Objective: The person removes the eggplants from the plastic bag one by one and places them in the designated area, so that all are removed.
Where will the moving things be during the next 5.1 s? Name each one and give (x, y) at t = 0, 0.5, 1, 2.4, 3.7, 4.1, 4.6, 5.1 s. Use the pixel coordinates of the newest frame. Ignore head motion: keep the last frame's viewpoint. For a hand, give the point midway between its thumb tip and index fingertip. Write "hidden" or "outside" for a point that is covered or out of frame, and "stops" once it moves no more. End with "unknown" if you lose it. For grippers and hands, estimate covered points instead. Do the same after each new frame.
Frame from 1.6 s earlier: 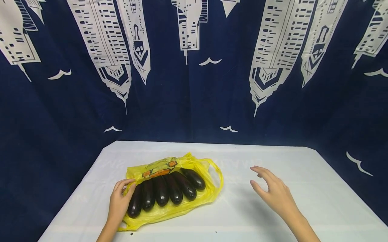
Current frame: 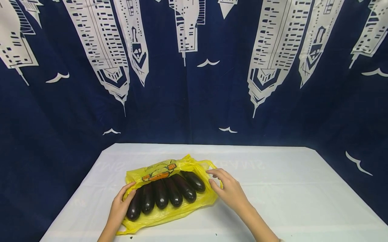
dark purple eggplant: (194, 181) (194, 181) (194, 181) (194, 180) (198, 184) (199, 185) (201, 188) (205, 192)
right hand: (212, 176) (201, 175) (198, 176) (198, 181) (204, 185) (205, 189) (209, 192) (213, 198)

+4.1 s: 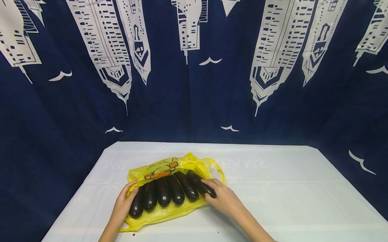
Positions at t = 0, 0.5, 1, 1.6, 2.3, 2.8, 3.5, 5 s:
dark purple eggplant: (201, 184) (204, 186) (208, 190) (217, 193) (233, 181) (235, 183) (231, 188) (230, 188)
right hand: (207, 187) (211, 191) (215, 196) (225, 201) (240, 187) (240, 187) (234, 190) (232, 192)

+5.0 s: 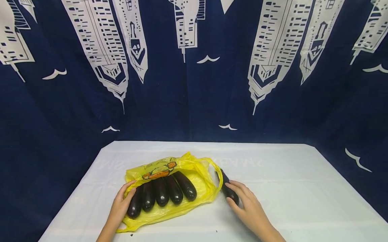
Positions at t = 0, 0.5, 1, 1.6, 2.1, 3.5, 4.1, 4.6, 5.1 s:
dark purple eggplant: (186, 186) (186, 186) (186, 186) (186, 186) (186, 186) (187, 185) (189, 183) (192, 185) (196, 188)
right hand: (230, 191) (226, 188) (212, 186) (197, 181) (190, 183) (190, 189) (194, 188) (198, 191) (203, 195)

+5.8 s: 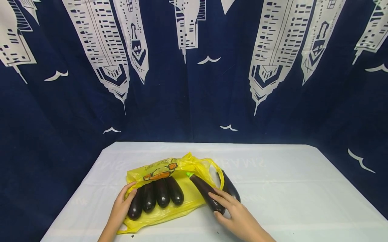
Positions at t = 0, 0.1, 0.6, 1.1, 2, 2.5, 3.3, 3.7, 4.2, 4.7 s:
dark purple eggplant: (206, 193) (207, 193) (217, 187) (226, 177) (238, 180) (237, 182) stops
right hand: (214, 202) (216, 202) (226, 196) (236, 187) (246, 185) (244, 190) (242, 189) (234, 188) (214, 188) (194, 188)

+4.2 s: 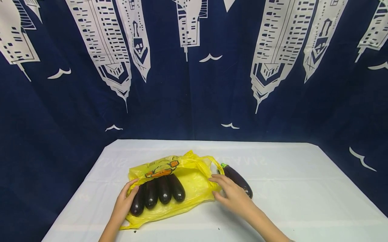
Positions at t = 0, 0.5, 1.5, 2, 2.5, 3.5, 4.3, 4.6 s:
dark purple eggplant: (176, 187) (176, 187) (176, 187) (177, 187) (178, 186) (184, 186) (193, 188) (197, 190)
right hand: (215, 186) (195, 185) (177, 192) (177, 192) (181, 191) (188, 191) (199, 196) (203, 199)

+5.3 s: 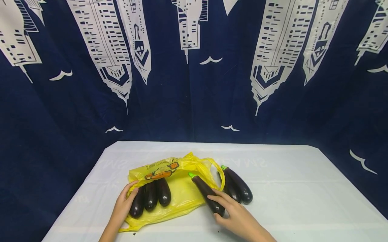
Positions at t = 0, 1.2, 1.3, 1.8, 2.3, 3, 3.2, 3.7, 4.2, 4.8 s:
dark purple eggplant: (207, 194) (232, 178) (234, 176) (245, 173) (248, 176) (247, 178) stops
right hand: (214, 205) (241, 190) (243, 187) (253, 182) (256, 182) (256, 185) (256, 185) (255, 184) (254, 182) (241, 186)

